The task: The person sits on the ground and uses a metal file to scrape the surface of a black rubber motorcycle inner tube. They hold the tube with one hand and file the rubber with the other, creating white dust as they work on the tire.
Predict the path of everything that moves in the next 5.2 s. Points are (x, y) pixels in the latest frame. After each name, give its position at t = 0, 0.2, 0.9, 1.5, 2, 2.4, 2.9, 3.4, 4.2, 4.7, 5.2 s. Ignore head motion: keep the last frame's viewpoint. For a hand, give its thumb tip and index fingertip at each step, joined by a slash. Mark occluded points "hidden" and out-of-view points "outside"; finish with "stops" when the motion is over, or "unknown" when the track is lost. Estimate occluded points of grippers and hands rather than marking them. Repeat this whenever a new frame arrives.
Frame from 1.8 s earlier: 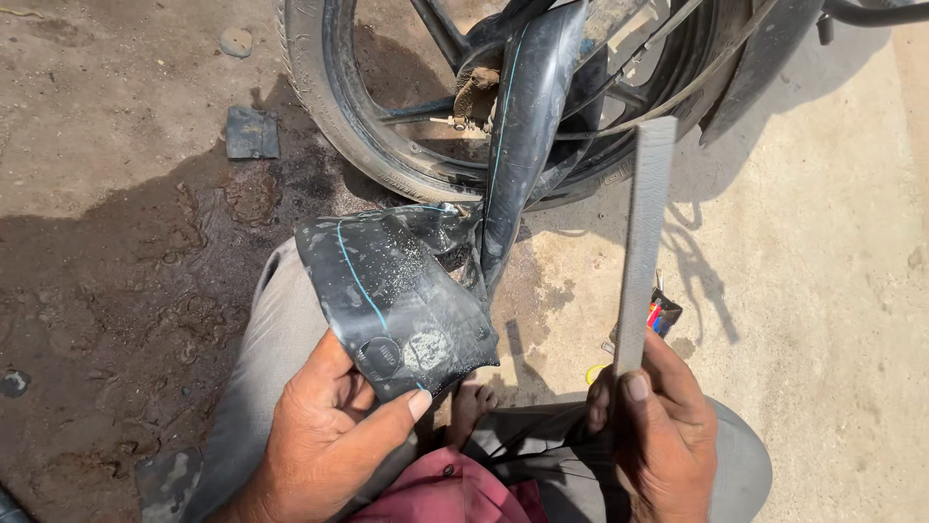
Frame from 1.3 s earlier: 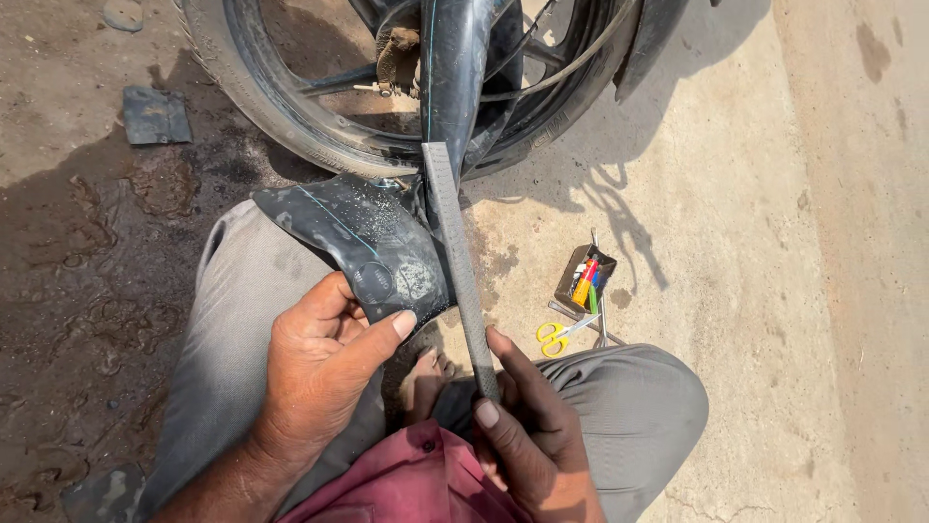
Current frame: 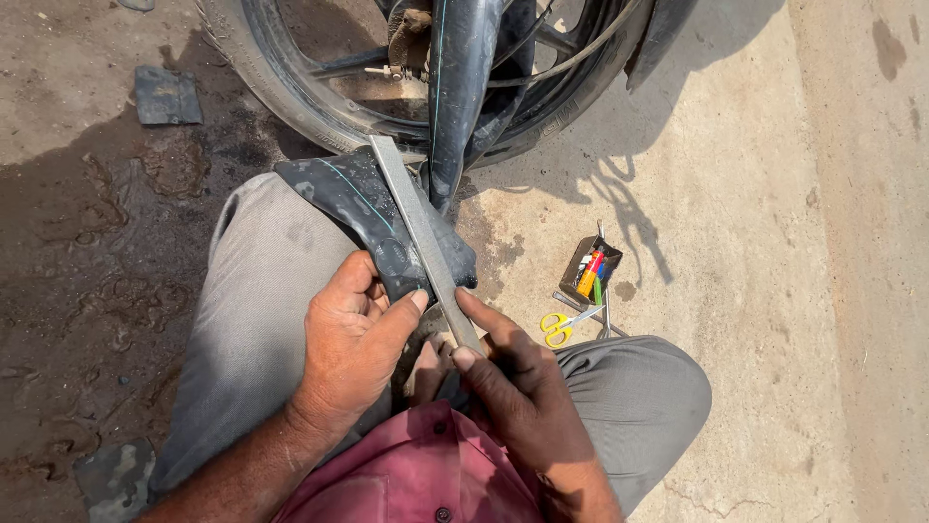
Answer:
flat metal file: (428, 251) (478, 339) (432, 258) (469, 342) (455, 329) (467, 338) (454, 304) (441, 269) (445, 290) (445, 257) (446, 260)
left hand: (419, 299)/(415, 268) (426, 304)/(422, 283) (415, 298)/(407, 269) (419, 301)/(415, 282) (416, 299)/(413, 287) (417, 296)/(422, 282) (420, 300)/(430, 291) (418, 298)/(427, 267) stops
right hand: (475, 384)/(476, 325) (510, 424)/(506, 364) (477, 391)/(478, 330) (505, 428)/(496, 366) (481, 419)/(474, 357) (508, 442)/(499, 377) (499, 430)/(493, 367) (489, 404)/(486, 346) (499, 422)/(499, 357) (477, 388)/(480, 326) (486, 394)/(492, 327)

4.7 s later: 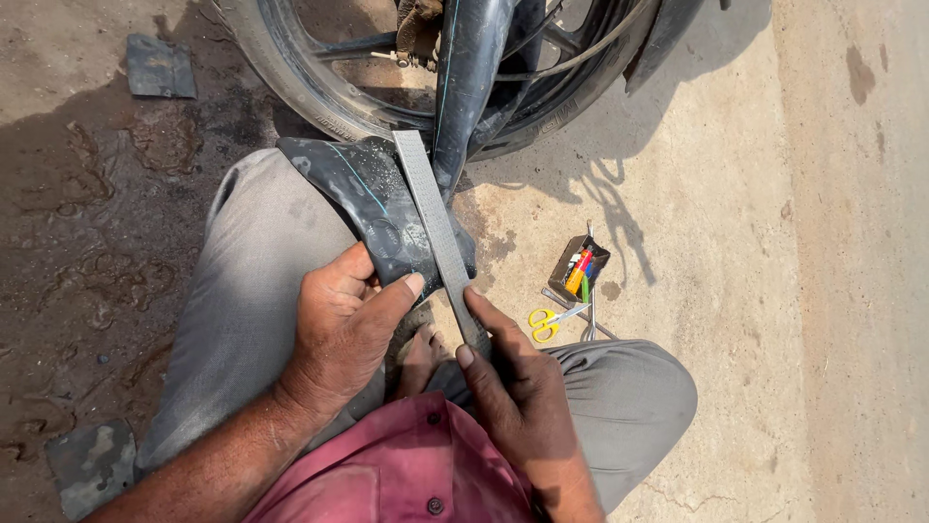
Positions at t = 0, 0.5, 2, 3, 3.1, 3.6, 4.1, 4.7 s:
flat metal file: (443, 247) (444, 250) (463, 307) (442, 239) (449, 241) (472, 280) (475, 315) (437, 268)
right hand: (470, 377)/(474, 317) (479, 383)/(486, 318) (502, 421)/(500, 354) (469, 373)/(476, 310) (476, 373)/(483, 310) (500, 386)/(501, 326) (494, 405)/(493, 343) (471, 393)/(475, 330)

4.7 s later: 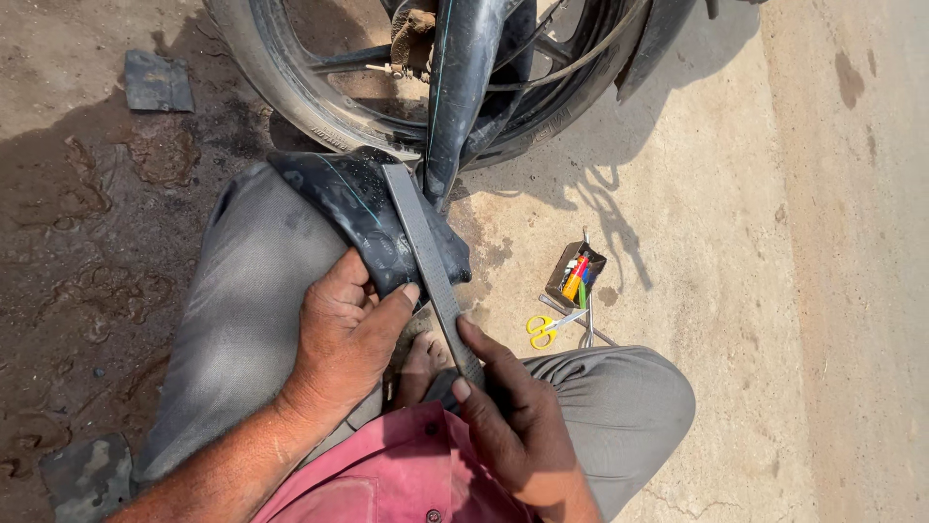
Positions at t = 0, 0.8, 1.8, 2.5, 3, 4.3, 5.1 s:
flat metal file: (434, 276) (461, 318) (429, 259) (461, 330) (442, 303) (455, 319) (474, 320)
left hand: (412, 295)/(415, 260) (415, 299)/(425, 277) (417, 292)/(414, 266) (415, 293)/(412, 272) (415, 292)/(414, 271) (411, 292)/(404, 278) (415, 296)/(412, 271)
right hand: (469, 400)/(472, 337) (485, 420)/(485, 357) (464, 389)/(469, 327) (481, 412)/(480, 346) (481, 414)/(474, 353) (476, 408)/(478, 343) (487, 396)/(487, 335)

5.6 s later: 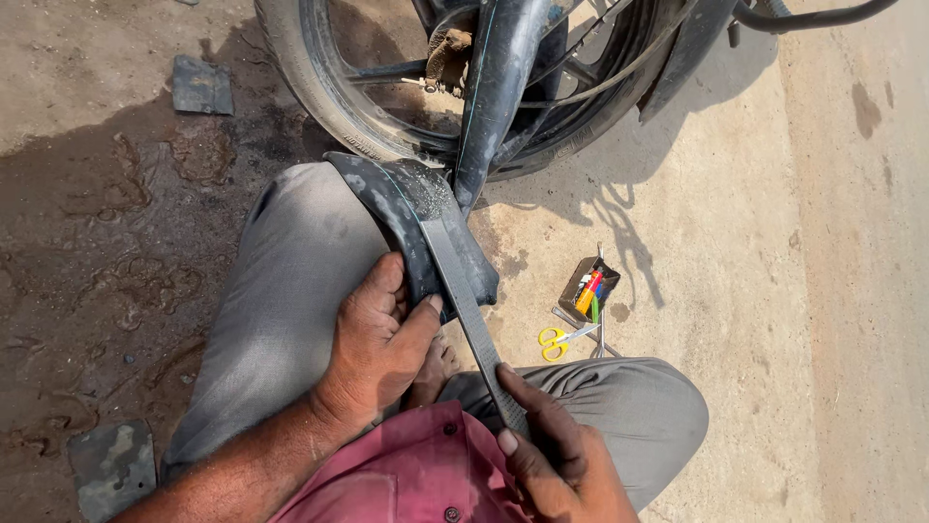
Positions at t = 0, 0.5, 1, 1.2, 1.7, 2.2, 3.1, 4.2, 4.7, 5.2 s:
flat metal file: (473, 328) (558, 267) (651, 256) (483, 296) (640, 246) (592, 219) (482, 268) (496, 348) (483, 342) (467, 315)
black rubber inner tube: (417, 218) (368, 243) (378, 245) (375, 254) (346, 267) (340, 262) (390, 224) stops
left hand: (433, 302)/(435, 274) (349, 309)/(359, 258) (410, 341)/(406, 301) (414, 352)/(417, 306) (380, 372)/(370, 310) (363, 356)/(348, 298) (425, 309)/(427, 280) (434, 315)/(434, 297) (428, 314)/(432, 292) (426, 316)/(435, 303)
right hand: (489, 394)/(487, 334) (562, 364)/(554, 324) (596, 380)/(608, 321) (564, 383)/(569, 333) (631, 284)/(611, 273) (595, 209)/(573, 211) (506, 400)/(514, 335) (513, 442)/(516, 383) (511, 435)/(509, 377) (499, 421)/(497, 362)

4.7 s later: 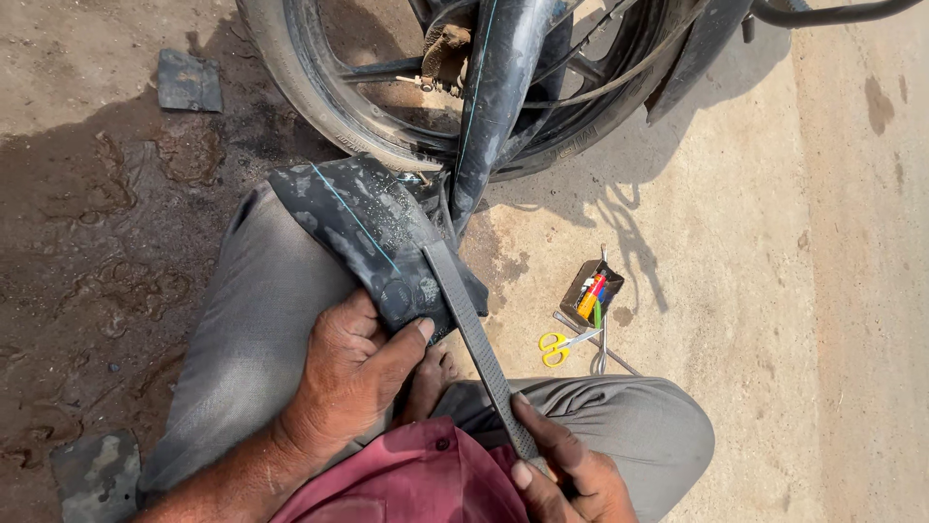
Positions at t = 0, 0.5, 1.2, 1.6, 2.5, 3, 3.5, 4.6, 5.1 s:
flat metal file: (480, 352) (464, 325) (494, 335) (488, 311) (502, 332) (490, 353) (466, 332) (462, 284) (487, 305)
left hand: (422, 326)/(427, 302) (420, 328)/(430, 313) (422, 320)/(433, 293) (420, 322)/(429, 290) (421, 322)/(426, 295) (420, 322)/(430, 298) (423, 322)/(425, 295) stops
right hand: (509, 450)/(507, 389) (496, 438)/(495, 375) (525, 449)/(520, 391) (516, 441)/(521, 379) (522, 443)/(515, 382) (524, 441)/(520, 379) (503, 447)/(505, 384) (507, 414)/(506, 354) (518, 436)/(517, 374)

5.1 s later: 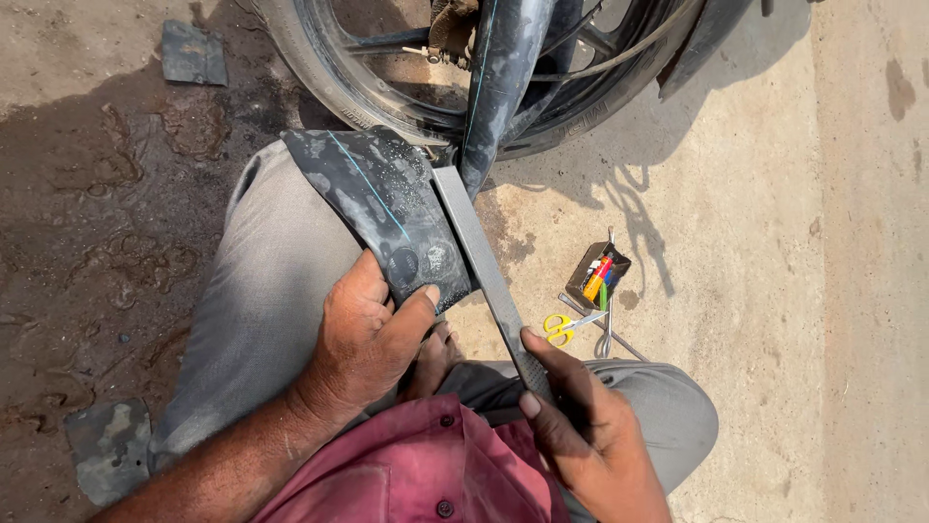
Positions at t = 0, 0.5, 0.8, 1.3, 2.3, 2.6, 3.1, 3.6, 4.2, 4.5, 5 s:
flat metal file: (491, 282) (499, 303) (455, 246) (473, 261) (493, 331) (462, 265) (475, 280) (497, 317) (471, 302) (501, 316) (497, 344)
left hand: (428, 295)/(432, 264) (432, 296)/(434, 267) (426, 290)/(427, 250) (430, 295)/(435, 261) (427, 300)/(433, 275) (426, 295)/(428, 260) (425, 291)/(412, 246) (429, 298)/(436, 258) (426, 299)/(435, 266) (429, 299)/(439, 265) (428, 300)/(434, 277)
right hand: (520, 410)/(520, 350) (518, 413)/(519, 349) (499, 378)/(501, 318) (511, 386)/(513, 326) (531, 427)/(523, 368) (508, 397)/(506, 337) (519, 407)/(517, 349) (531, 433)/(527, 372) (510, 401)/(507, 344) (522, 413)/(513, 353) (532, 431)/(526, 369)

